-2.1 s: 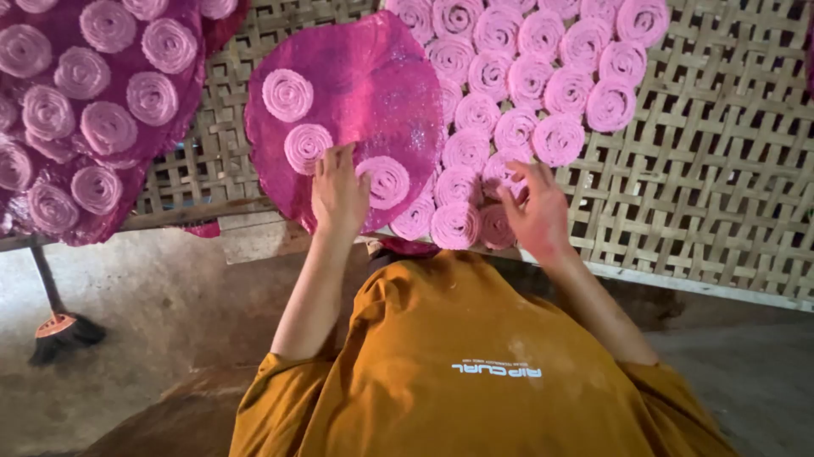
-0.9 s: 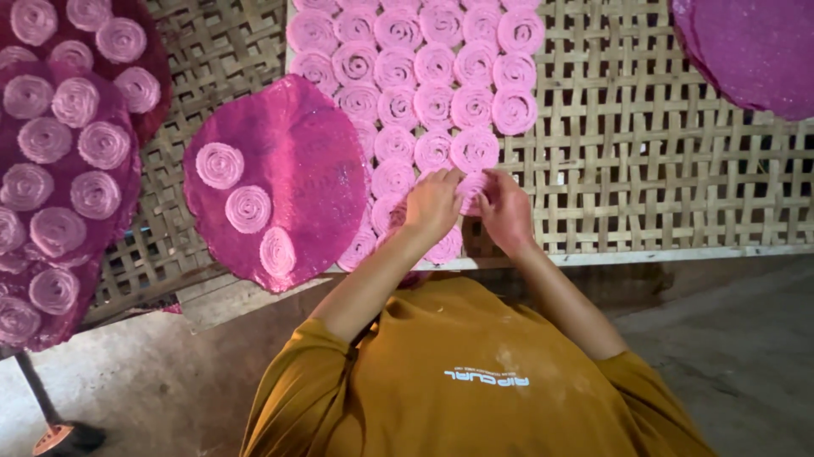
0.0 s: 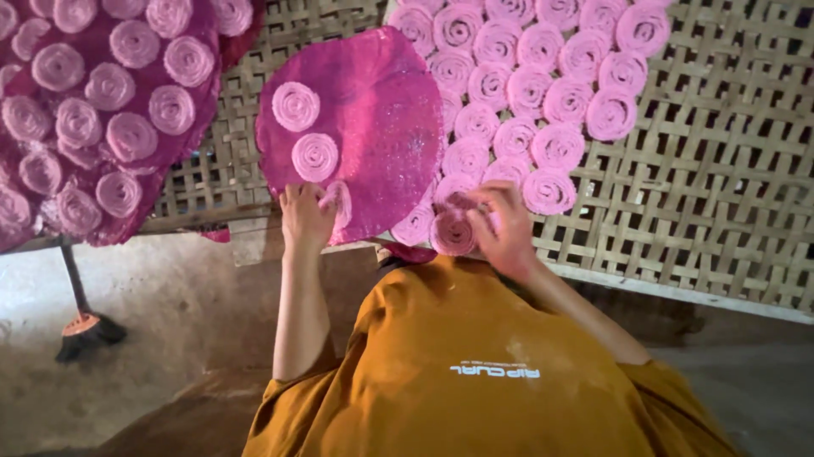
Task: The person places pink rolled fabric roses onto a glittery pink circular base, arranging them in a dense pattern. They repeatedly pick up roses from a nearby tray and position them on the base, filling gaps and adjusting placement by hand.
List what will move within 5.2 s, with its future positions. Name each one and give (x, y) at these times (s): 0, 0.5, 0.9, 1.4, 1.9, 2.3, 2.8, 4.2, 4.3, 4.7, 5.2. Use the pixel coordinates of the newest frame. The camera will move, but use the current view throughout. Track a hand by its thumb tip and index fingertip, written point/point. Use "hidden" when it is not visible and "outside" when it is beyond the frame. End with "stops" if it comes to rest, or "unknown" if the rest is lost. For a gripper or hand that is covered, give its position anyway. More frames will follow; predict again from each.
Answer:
pink rolled rose: (336, 206) (488, 223) (545, 224) (545, 231) stops
pink rolled rose: (295, 105) (295, 105) (295, 105) (295, 105) (289, 100) (520, 159) (589, 148) (599, 151) stops
pink rolled rose: (314, 156) (314, 156) (314, 156) (314, 156) (314, 156) (314, 156) (314, 156) (523, 171) (559, 186) (601, 187) (589, 238)
left hand: (332, 203)/(319, 192) (482, 243)/(483, 216) (534, 222)/(538, 202) (336, 126)/(325, 102) (283, 102)/(282, 100) (494, 141)/(497, 139) (567, 144)/(566, 132) (484, 147)/(499, 151) (535, 172)/(540, 171) (571, 187)/(575, 169) (444, 199)/(443, 182)
right hand: (472, 213)/(472, 195) (510, 213)/(489, 213) (547, 236)/(557, 217) (550, 224)/(566, 200) (562, 221)/(571, 198) (553, 175)/(539, 164) (592, 150)/(604, 141) (538, 174)/(530, 165) (559, 184)/(557, 176) (591, 187)/(604, 170) (514, 170)/(521, 150)

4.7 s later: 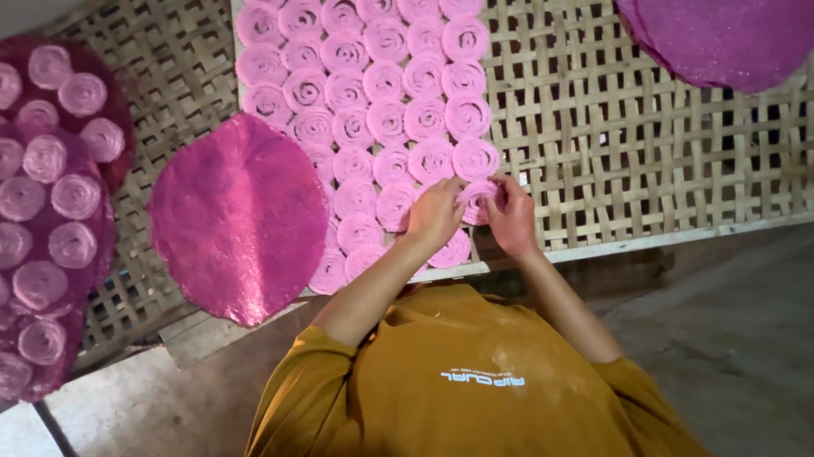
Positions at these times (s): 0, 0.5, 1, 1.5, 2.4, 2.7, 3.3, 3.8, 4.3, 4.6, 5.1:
round magenta plastic sheet: (238, 218) (238, 218) (237, 233) (519, 8) (678, 62) stops
round magenta plastic sheet: (41, 216) (41, 216) (41, 216) (41, 216) (41, 216) (41, 216) (41, 216) (41, 216) (41, 216) (41, 216) (70, 272)
woven bamboo tray with white frame: (553, 127) (553, 127) (553, 127) (553, 127) (553, 127) (553, 127) (538, 175) (546, 157) (485, 134) (449, 135) (477, 151)
pink rolled rose: (480, 201) (466, 255) stops
left hand: (464, 203)/(463, 186) (343, 245)/(337, 229) (290, 311)/(282, 303) (334, 295)/(329, 282) (350, 283)/(341, 272) (287, 305)/(263, 298) (310, 271)/(316, 273) (295, 275)/(309, 274) (228, 286)/(240, 274) (185, 296)/(198, 300) (30, 309)/(5, 308)
right hand: (485, 197)/(491, 180) (403, 202)/(403, 183) (292, 166)/(290, 154) outside (652, 45)/(677, 21) (550, 145)/(566, 134) (561, 190)/(588, 177) (559, 188)/(584, 160) (503, 175)/(526, 153) (471, 187)/(489, 156) (141, 205)/(133, 188)

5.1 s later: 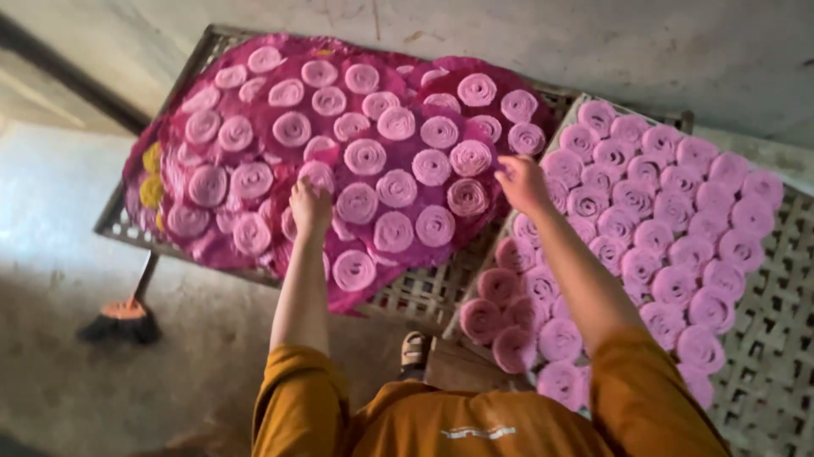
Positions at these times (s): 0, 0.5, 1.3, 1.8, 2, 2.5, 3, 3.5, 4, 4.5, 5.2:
round magenta plastic sheet: (404, 184) (403, 173) (616, 253) (639, 250) stops
pink rolled rose: (471, 157) (471, 157) (471, 157) (675, 249) (732, 282) (704, 375) (756, 382) stops
pink rolled rose: (468, 197) (468, 197) (468, 197) (468, 197) (468, 197) (648, 291) (797, 344) outside outside outside outside
pink rolled rose: (396, 123) (396, 123) (396, 123) (396, 123) (396, 123) (396, 123) (396, 123) (563, 173) (587, 183) (813, 199) outside
pink rolled rose: (439, 132) (439, 132) (439, 132) (439, 132) (439, 132) (439, 132) (439, 132) (439, 132) (439, 132) (439, 132) (591, 226)
left hand: (322, 186)/(306, 174) (344, 165)/(335, 160) (553, 181)/(556, 169) (641, 305)/(642, 281) (649, 306)/(650, 293) (668, 294)/(668, 275) (772, 348)/(778, 328) (650, 202)/(653, 177) (655, 185)/(643, 173) (775, 190)/(773, 183) (675, 210)/(675, 189)
right hand: (496, 172)/(501, 156) (490, 152)/(496, 147) (716, 297)/(733, 284) (721, 253)/(718, 259) (777, 284)/(767, 272) (702, 376)/(716, 359) (768, 340)/(747, 328) (789, 168)/(788, 161) (792, 166)/outside (810, 197)/(804, 187) outside

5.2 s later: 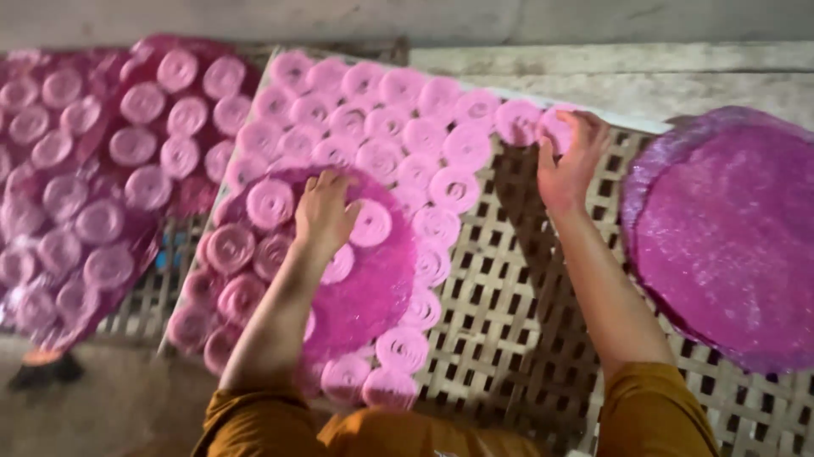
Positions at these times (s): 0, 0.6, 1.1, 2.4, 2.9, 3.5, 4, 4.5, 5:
pink rolled rose: (557, 129) (582, 126) stops
pink rolled rose: (368, 222) (476, 185) (498, 158) (528, 133) stops
pink rolled rose: (270, 203) (270, 203) (270, 203) (546, 162) (557, 152) (571, 138) stops
pink rolled rose: (336, 263) (336, 263) (336, 263) (336, 263) (336, 263) (383, 240) (513, 185) (520, 175) (522, 158)
pink rolled rose: (271, 256) (271, 256) (271, 256) (271, 256) (271, 256) (271, 256) (271, 256) (271, 256) (323, 230)
left hand: (360, 208)/(354, 186) (462, 183)/(462, 169) (488, 156)/(488, 135) (524, 154)/(526, 145) (496, 160)/(499, 140) (387, 245)/(378, 225) (496, 181)/(495, 172) (485, 174)/(481, 156) (320, 240)/(313, 220)
right hand: (543, 140)/(558, 116) (503, 172)/(491, 171) (511, 156)/(520, 142) (557, 161)/(552, 149) (574, 146)/(591, 127) (448, 223)/(438, 218) (528, 183)/(523, 162) (530, 172)/(536, 148) (502, 189)/(506, 168)

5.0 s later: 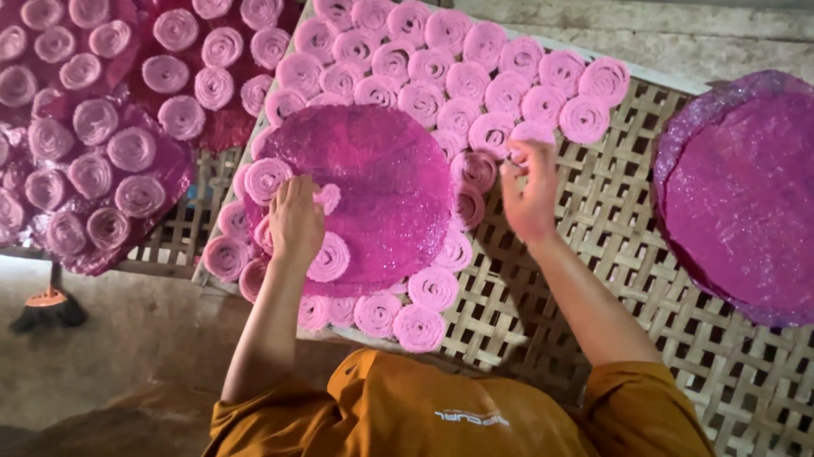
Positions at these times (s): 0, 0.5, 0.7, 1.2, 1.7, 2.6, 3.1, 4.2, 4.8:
pink rolled rose: (323, 198) (462, 205) (526, 175) (559, 141) (557, 149) stops
pink rolled rose: (326, 256) (326, 256) (326, 256) (326, 256) (334, 247) (482, 211) (510, 174) (496, 170) (496, 170)
pink rolled rose: (267, 180) (267, 180) (267, 180) (267, 180) (267, 180) (267, 180) (267, 180) (262, 185) (460, 204)
left hand: (320, 207)/(314, 187) (464, 203)/(459, 186) (507, 162)/(509, 149) (531, 139)/(537, 123) (326, 238)/(327, 212) (465, 188)/(465, 171) (497, 176)/(496, 158) (281, 181)/(264, 174) (467, 206)/(460, 173)
right hand: (505, 167)/(511, 146) (483, 195)/(462, 188) (535, 175)/(529, 160) (558, 146)/(572, 128) (552, 194)/(562, 180) (504, 206)/(496, 197) (517, 183)/(528, 163) (409, 225)/(404, 215) (499, 188)/(486, 179)

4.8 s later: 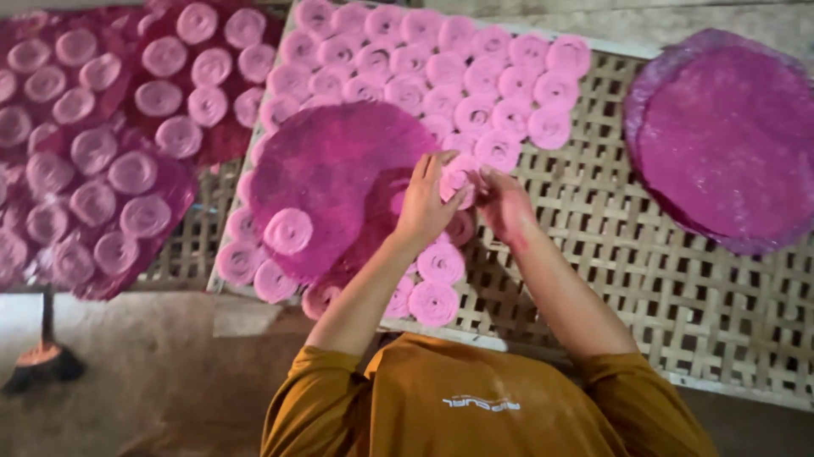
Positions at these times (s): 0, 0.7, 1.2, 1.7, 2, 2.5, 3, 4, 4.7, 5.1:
round magenta plastic sheet: (346, 193) (346, 193) (346, 193) (346, 193) (346, 193) (346, 193) (336, 192) (692, 145) hidden hidden
round magenta plastic sheet: (104, 206) (104, 206) (104, 206) (104, 206) (104, 206) (104, 206) (104, 206) (104, 206) (104, 206) (100, 226)
pink rolled rose: (459, 182) (532, 159) (525, 158) (525, 158) (525, 158) (525, 158) (525, 158) (525, 158) hidden hidden
pink rolled rose: (289, 231) (289, 231) (300, 220) (435, 204) (484, 188) (477, 184) (485, 171) (485, 171) hidden hidden
left hand: (460, 190)/(449, 158) (501, 164)/(500, 146) (294, 229)/(280, 206) (418, 209)/(399, 184) (468, 196)/(463, 177) (409, 196)/(399, 177) (322, 259)/(312, 244) (317, 286)/(305, 274) (133, 295)/(97, 302) (100, 288)/(76, 275)
right hand: (488, 170)/(474, 163) (526, 164)/(536, 147) (496, 167)/(508, 144) (451, 204)/(444, 200) (495, 193)/(498, 179) (477, 181)/(484, 160) (415, 147)/(429, 139) (743, 121)/(757, 112) (177, 176)/(168, 166) (176, 156)/(181, 149)

